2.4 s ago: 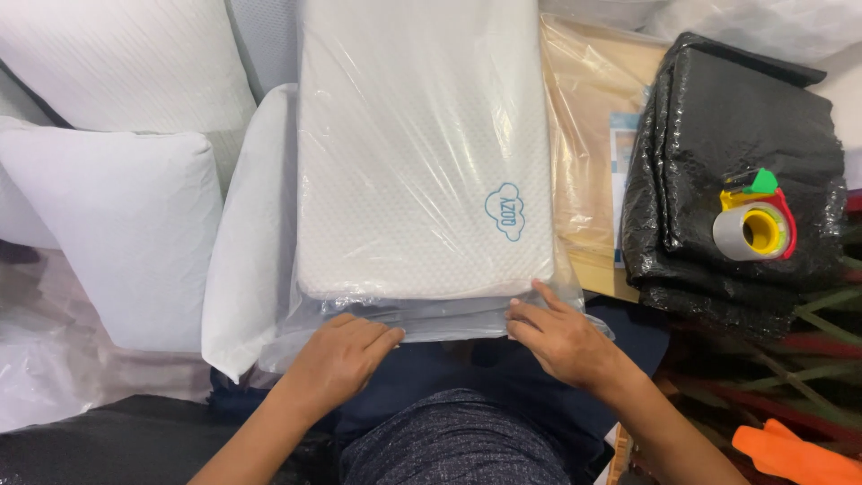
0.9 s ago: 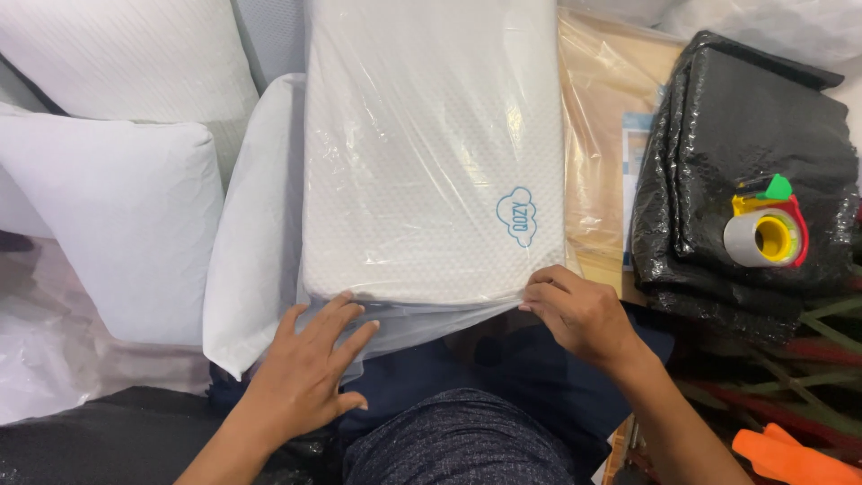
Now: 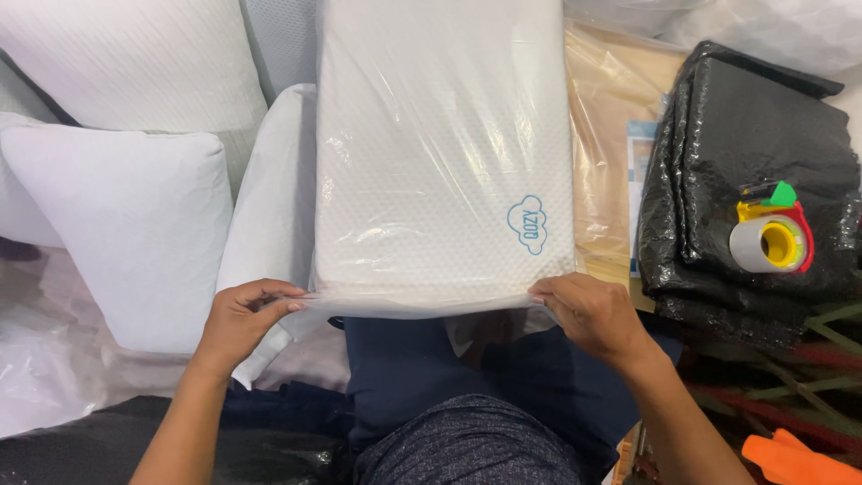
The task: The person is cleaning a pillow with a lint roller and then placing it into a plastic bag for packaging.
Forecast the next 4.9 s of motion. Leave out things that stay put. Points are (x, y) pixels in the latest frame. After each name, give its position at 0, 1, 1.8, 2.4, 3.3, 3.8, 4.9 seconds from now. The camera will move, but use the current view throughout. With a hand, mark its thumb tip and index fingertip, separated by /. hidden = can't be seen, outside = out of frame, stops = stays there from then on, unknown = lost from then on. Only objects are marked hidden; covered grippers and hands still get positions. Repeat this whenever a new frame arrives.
clear plastic bag: (442, 168) (441, 161) (443, 164) (444, 157) (447, 148) stops
left hand: (299, 301)/(300, 288) (271, 290)/(293, 301) (373, 310)/(352, 281) (417, 288)/(406, 277) (418, 281)/(410, 272) (419, 284)/(410, 272) (410, 268)/(408, 261)
right hand: (536, 294)/(535, 291) (538, 293)/(538, 291) (534, 280)/(534, 284) (535, 284)/(536, 283) (563, 285)/(566, 288) (548, 323)/(546, 275) (541, 272)/(539, 274)

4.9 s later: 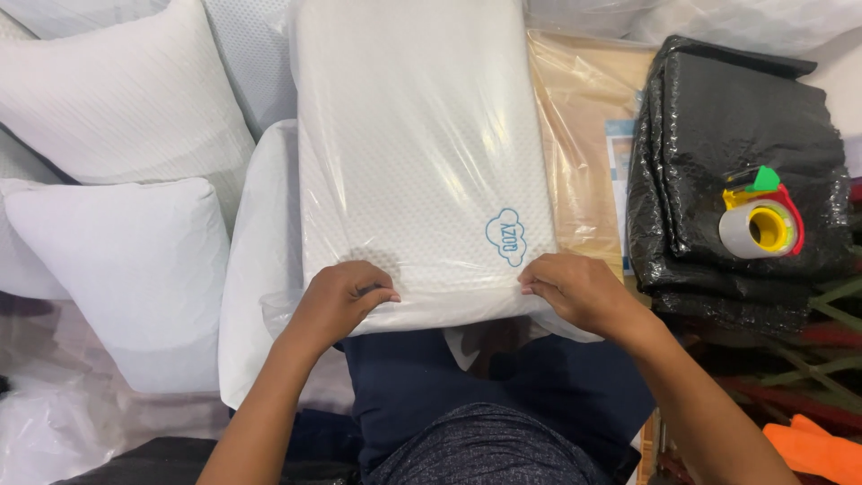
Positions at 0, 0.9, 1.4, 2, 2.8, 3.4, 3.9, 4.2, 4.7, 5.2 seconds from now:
clear plastic bag: (423, 175) (430, 179) (428, 178) (423, 178) (424, 189) (429, 185) (439, 177) (446, 183) (465, 219) (465, 219)
red, yellow and green tape dispenser: (761, 221) (761, 221) (761, 221) (761, 221) (761, 221) (761, 221) (761, 221) (769, 217) (742, 211) (605, 274)
left hand: (398, 296)/(396, 288) (372, 328)/(343, 286) (312, 176)/(309, 183) (314, 264)/(308, 234) (347, 317)/(350, 317) (414, 340)/(427, 321) (462, 326)/(471, 295) (465, 322)/(473, 298) (539, 299)/(547, 268) (624, 253)/(607, 220)
right hand: (529, 286)/(527, 287) (542, 281)/(542, 286) (539, 275)/(534, 278) (540, 270)/(538, 274) (549, 282)/(551, 284) (546, 270)/(544, 279) (676, 231)/(689, 216) (742, 226)/(819, 207) (740, 224)/(787, 202) (676, 302)/(665, 231)

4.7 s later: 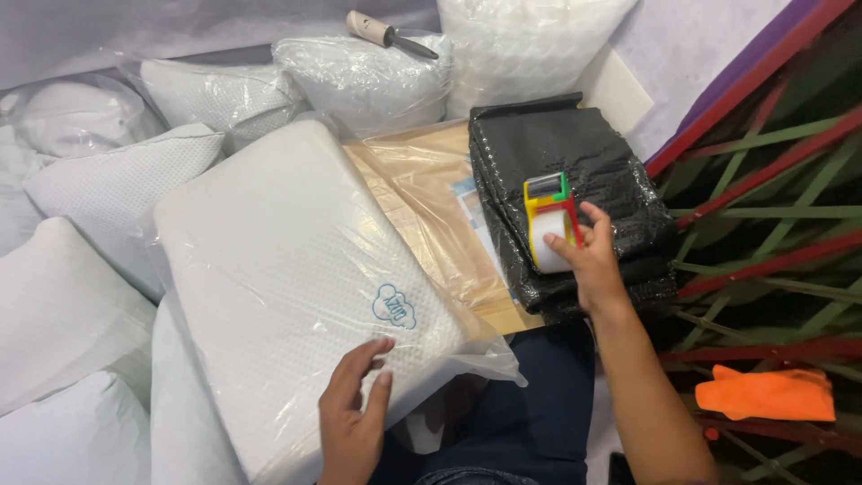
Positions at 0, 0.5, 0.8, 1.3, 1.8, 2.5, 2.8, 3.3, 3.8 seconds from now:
red, yellow and green tape dispenser: (552, 225) (432, 328) (437, 339) (428, 344) (417, 352) (404, 351) (400, 350) (392, 348) (384, 351)
left hand: (387, 372)/(387, 341) (423, 310)/(420, 284) (436, 318)/(421, 279) (420, 310)/(424, 285) (417, 316)/(427, 293) (405, 312)/(418, 302) (401, 304)/(419, 304) (392, 308)/(405, 300) (393, 313)/(407, 305)
right hand: (550, 238)/(581, 206) (467, 336)/(464, 275) (435, 309)/(441, 283) (435, 291)/(444, 293) (437, 289)/(442, 292) (414, 310)/(422, 307) (418, 289)/(425, 293) (413, 284)/(419, 288) (410, 289)/(415, 293)

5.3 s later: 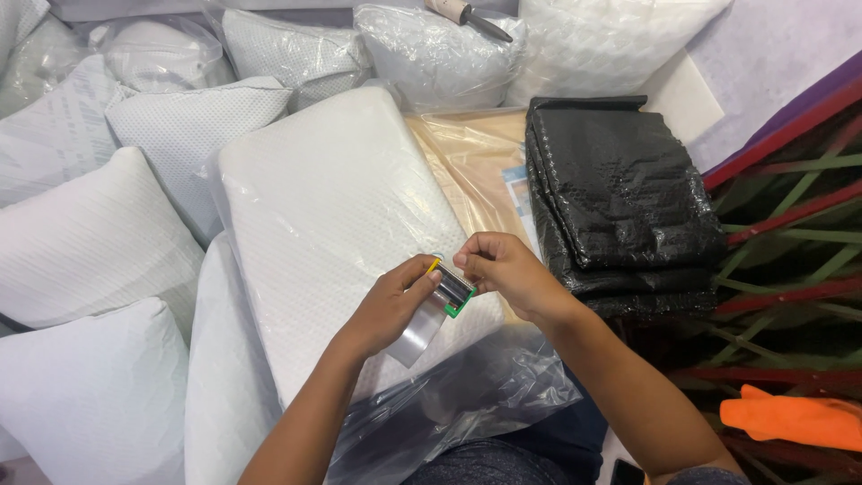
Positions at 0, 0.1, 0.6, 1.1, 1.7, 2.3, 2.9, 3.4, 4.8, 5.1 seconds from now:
clear plastic bag: (361, 284) (361, 284) (361, 284) (361, 284) (361, 284) (361, 284) (361, 284) (361, 284) (390, 314) (391, 310)
red, yellow and green tape dispenser: (428, 310) (429, 310) (409, 297) (440, 267) (629, 216) (633, 219) stops
piece of clear tape: hidden hidden (459, 265) hidden hidden hidden (467, 347) (424, 389) hidden hidden
left hand: (444, 270)/(456, 268) (443, 271)/(457, 271) (414, 250)/(444, 258) (415, 232)/(440, 225) (457, 272)/(454, 237) (439, 346)/(432, 311) (460, 344)/(461, 339) (413, 390)/(412, 308) outside/(398, 456) outside/(398, 466)
right hand: (458, 260)/(457, 265) (456, 264)/(456, 269) (462, 258)/(462, 264) (505, 276)/(495, 286) (692, 234)/(685, 237) (624, 240)/(624, 241) (463, 368)/(478, 321) (431, 361)/(413, 380) (526, 436)/(514, 416) (527, 407)/(522, 415)

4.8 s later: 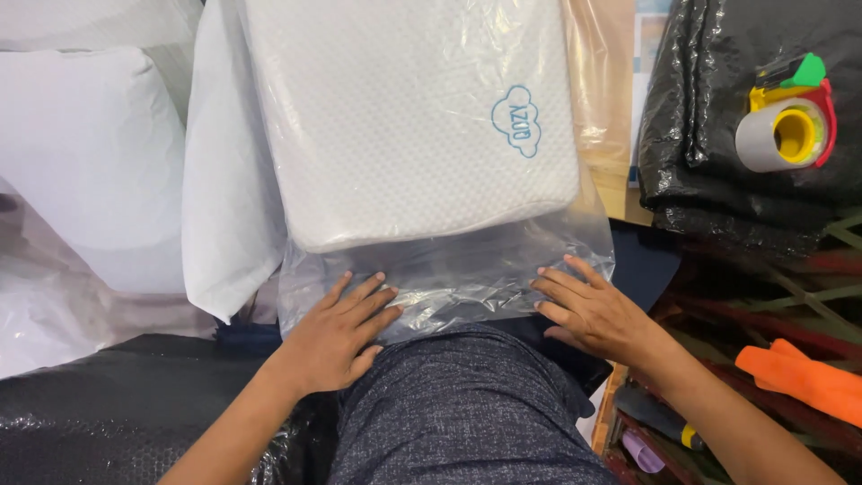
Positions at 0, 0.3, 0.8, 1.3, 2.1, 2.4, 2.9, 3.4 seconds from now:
clear plastic bag: (426, 155) (427, 151) (422, 145) (419, 134) stops
left hand: (380, 346)/(399, 310) (376, 354)/(397, 318) (423, 342)/(422, 299) (405, 300)/(416, 288) (415, 315)/(421, 288) (413, 319)/(417, 290) (412, 319)/(420, 293) (411, 314)/(404, 288)
right hand: (539, 328)/(537, 309) (552, 302)/(544, 309) (565, 277)/(572, 267) (513, 305)/(526, 289) (510, 298)/(510, 293) (513, 292)/(519, 287) (513, 294)/(518, 292) (517, 294)/(529, 287)

